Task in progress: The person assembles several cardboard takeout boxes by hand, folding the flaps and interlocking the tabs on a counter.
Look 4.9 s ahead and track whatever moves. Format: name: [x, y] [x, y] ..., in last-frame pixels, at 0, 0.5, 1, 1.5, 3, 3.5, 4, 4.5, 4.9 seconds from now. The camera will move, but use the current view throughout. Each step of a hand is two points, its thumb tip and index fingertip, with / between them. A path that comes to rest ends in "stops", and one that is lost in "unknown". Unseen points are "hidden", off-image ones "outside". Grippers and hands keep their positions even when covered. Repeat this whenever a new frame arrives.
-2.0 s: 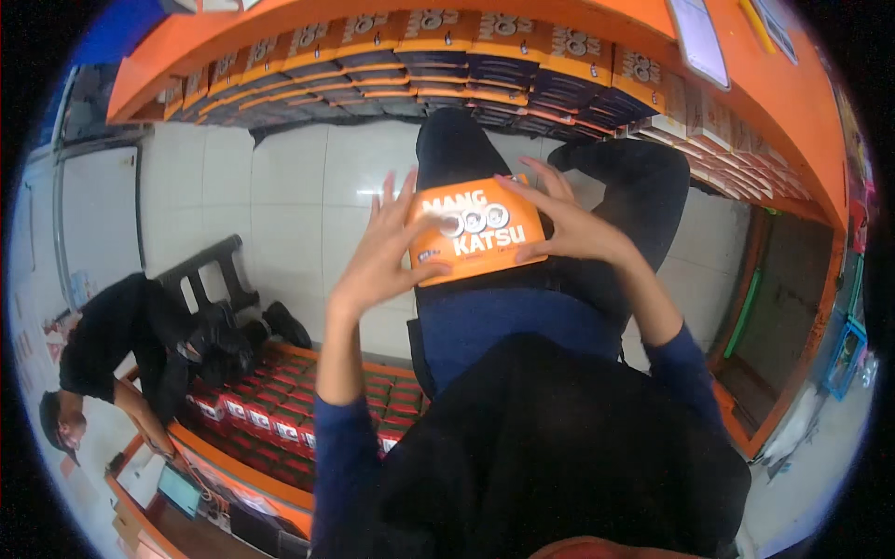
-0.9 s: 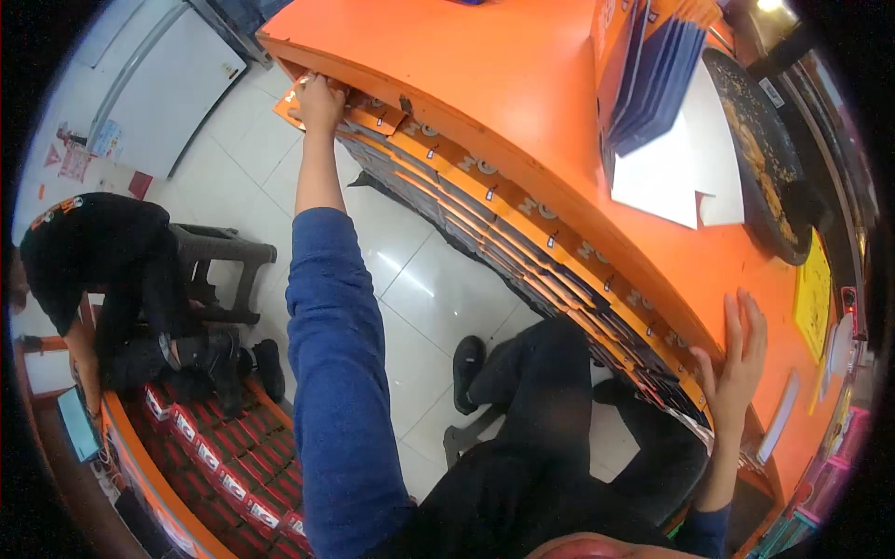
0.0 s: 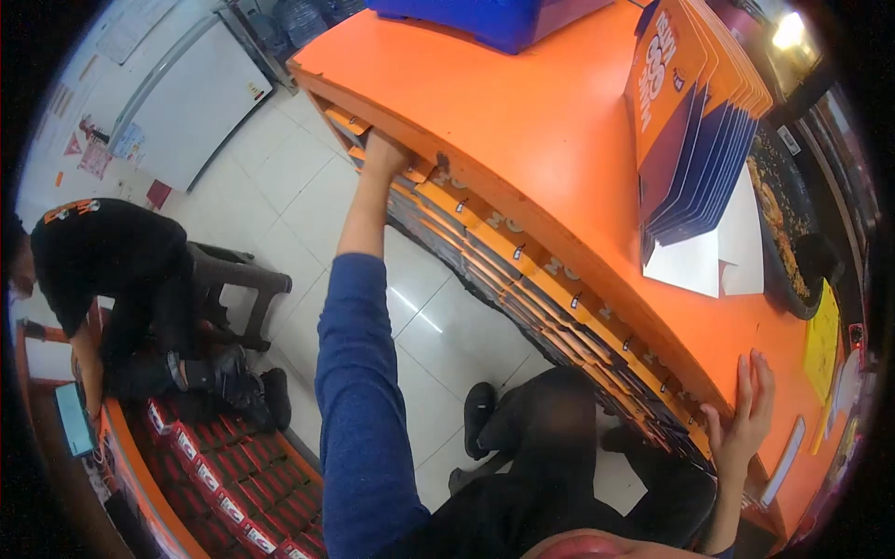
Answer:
stack of nested unfolded takeout boxes: [695, 140] [695, 140] [731, 85] [632, 93] [629, 103] stops
orange and navy takeout box: hidden hidden hidden hidden [614, 503] [645, 516] [644, 501] [577, 534] [624, 519]
left hand: [405, 140]/[404, 121] [774, 306]/[772, 280] [702, 108]/[689, 80] [715, 273]/[741, 269] [573, 528]/[587, 515] [634, 527]/[638, 492] [584, 551]/[597, 542] [527, 519]/[546, 518] [600, 491]/[601, 480]
right hand: [702, 401]/[742, 354] [725, 383]/[760, 337] [726, 381]/[749, 335] [723, 397]/[744, 365] [606, 548]/[625, 540] [622, 551]/[642, 555] outside/[648, 556] [621, 520]/[630, 498] [648, 516]/[685, 498]

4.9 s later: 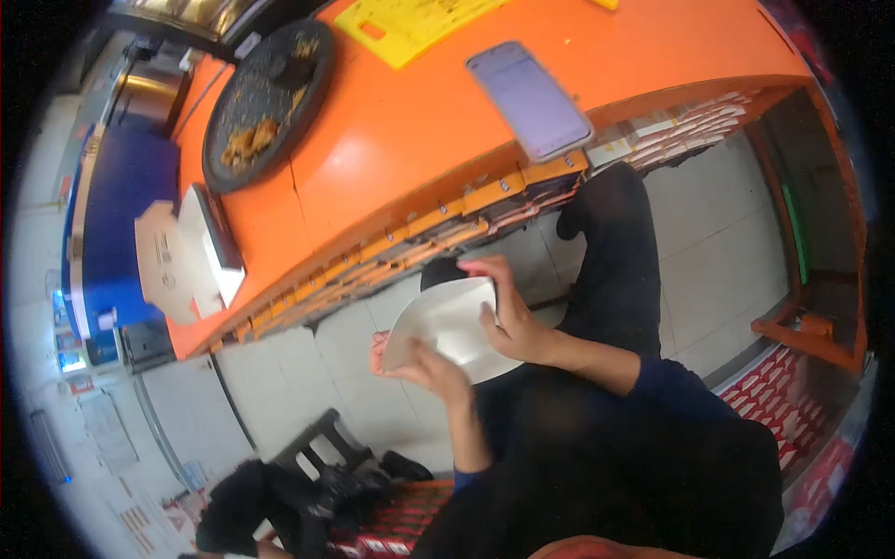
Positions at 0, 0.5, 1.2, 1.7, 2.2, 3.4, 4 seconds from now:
orange and navy takeout box: [450, 333] [474, 339] [475, 342] [477, 341] [306, 336] hidden hidden
orange and navy takeout box: hidden hidden hidden hidden hidden [196, 250] [153, 266]
left hand: [408, 338]/[381, 338] [419, 362]/[411, 337] [431, 366]/[425, 346] [475, 382]/[448, 329] [328, 350]/[293, 352] [252, 268]/[231, 239] [181, 303]/[170, 304]
right hand: [484, 304]/[461, 268] [515, 299]/[494, 285] [516, 293]/[495, 294] [521, 358]/[468, 305] [513, 305]/[497, 261] [513, 323]/[503, 318] [529, 315]/[519, 309]

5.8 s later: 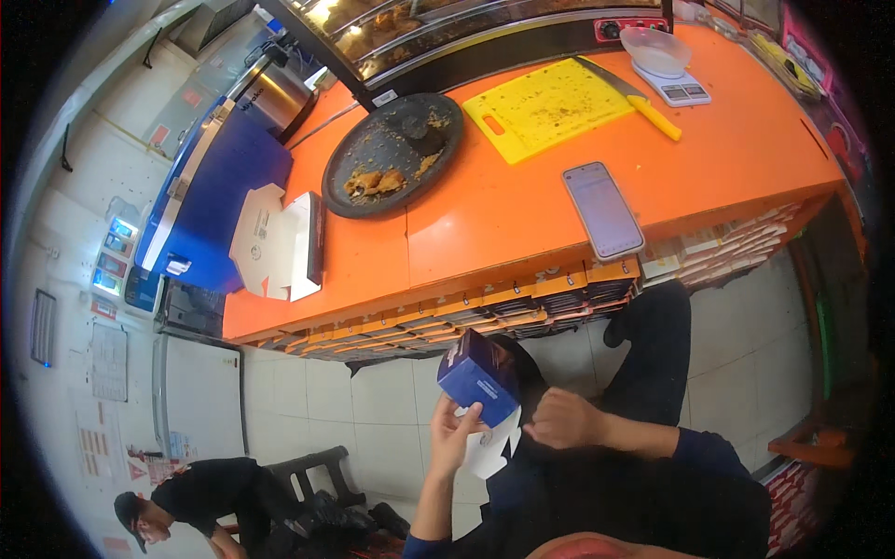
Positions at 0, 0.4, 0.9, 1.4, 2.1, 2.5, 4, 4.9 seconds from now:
orange and navy takeout box: [480, 391] [472, 418] [522, 414] [513, 406] [507, 407] [509, 415] hidden hidden
left hand: [486, 407]/[478, 386] [514, 415]/[502, 391] [486, 468]/[493, 466] [468, 407]/[469, 390] [462, 420]/[461, 395] [476, 433]/[465, 409] [323, 297]/[316, 292] [312, 238]/[314, 235]
right hand: [530, 426]/[522, 421] [540, 424]/[542, 406] [552, 374]/[558, 322] [544, 366]/[537, 361] [548, 374]/[538, 359] [548, 406]/[535, 391] [535, 379]/[526, 367] [544, 384]/[536, 380]

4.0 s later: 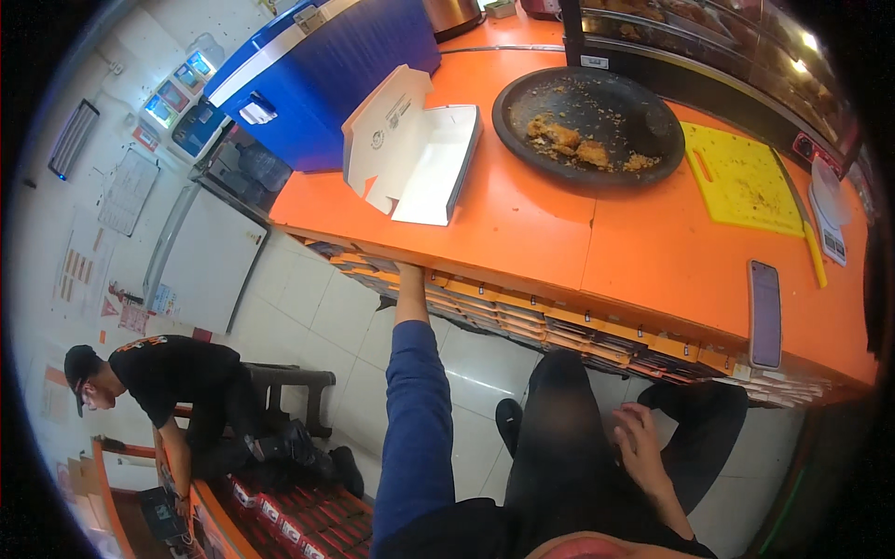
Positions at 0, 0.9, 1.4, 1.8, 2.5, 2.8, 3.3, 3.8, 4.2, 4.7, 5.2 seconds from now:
orange and navy takeout box: hidden [419, 148] [380, 138] [530, 155] [563, 428] [567, 430] [582, 435] [609, 412] [590, 431] [584, 421] [584, 439]
left hand: [419, 223]/[412, 212] [462, 156]/[456, 154] [438, 153]/[434, 151] [559, 316]/[562, 291] [537, 488]/[553, 480] [569, 465]/[563, 462] [593, 470]/[593, 460] [602, 431]/[597, 395] [608, 443]/[616, 425] [550, 485]/[567, 480] [529, 421]/[522, 386]
right hand: [618, 428]/[615, 412] [627, 439]/[619, 430] [646, 446]/[638, 437] [654, 443]/[664, 436] [584, 491]/[588, 484] [601, 500]/[606, 488] [625, 468]/[624, 450] [602, 472]/[624, 468] [626, 473]/[639, 462] [658, 453]/[654, 431] [627, 419]/[627, 401]

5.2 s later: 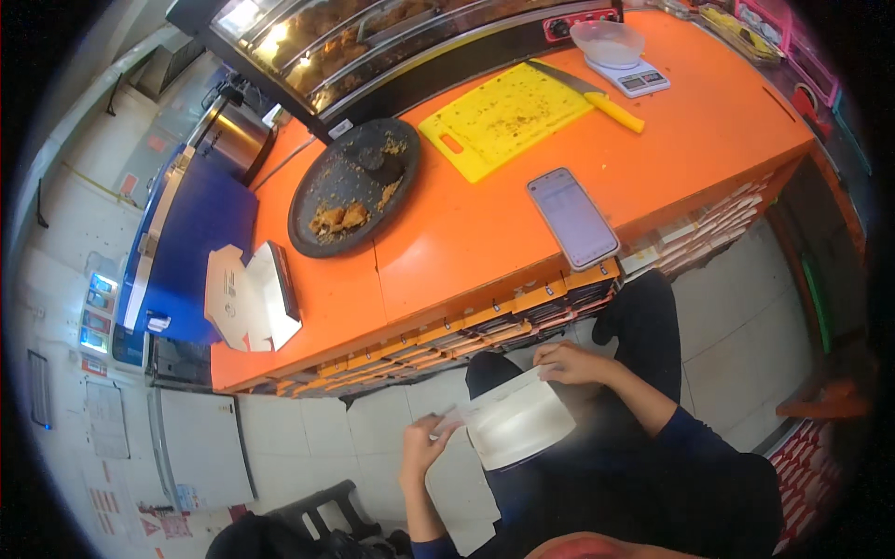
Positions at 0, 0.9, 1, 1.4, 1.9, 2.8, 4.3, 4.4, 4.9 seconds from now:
orange and navy takeout box: [515, 416] [489, 426] [493, 425] [497, 422] [501, 434] [494, 441] hidden hidden hidden
orange and navy takeout box: hidden hidden hidden hidden hidden hidden [251, 301] [255, 294] [212, 298]
left hand: [458, 430]/[437, 407] [433, 441]/[437, 424] [425, 440]/[442, 425] [447, 445]/[446, 429] [445, 438]/[452, 438] [488, 466]/[479, 432] [275, 280]/[282, 285] [274, 288]/[283, 291] [248, 298]/[244, 299]
right hand: [540, 379]/[531, 365] [523, 392]/[509, 381] [526, 395]/[508, 379] [530, 408]/[518, 393] [519, 420]/[509, 400] [528, 467]/[495, 406] [533, 382]/[527, 372] [532, 386]/[526, 377] [530, 401]/[523, 392]

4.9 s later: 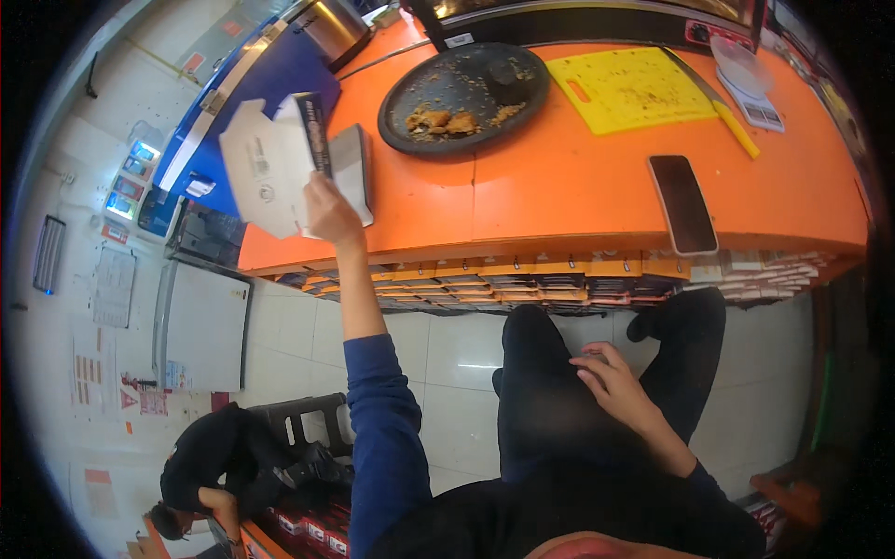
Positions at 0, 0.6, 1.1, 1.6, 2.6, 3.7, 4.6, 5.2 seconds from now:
orange and navy takeout box: [280, 165] [510, 397] [505, 387] [528, 377] [517, 374] [544, 370] [538, 391] [538, 400]
left hand: [321, 174]/[316, 174] [535, 461]/[536, 437] [521, 441]/[530, 429] [542, 399]/[542, 396] [555, 384]/[554, 359] [504, 368]/[481, 359] [486, 397]/[483, 381] [492, 402]/[487, 386]
right hand: [582, 370]/[577, 358] [555, 430]/[547, 427] [557, 449]/[555, 437] [577, 394]/[570, 370] [576, 397]/[590, 382] [588, 345]/[591, 333] [586, 379]/[571, 364] [577, 385]/[566, 365]

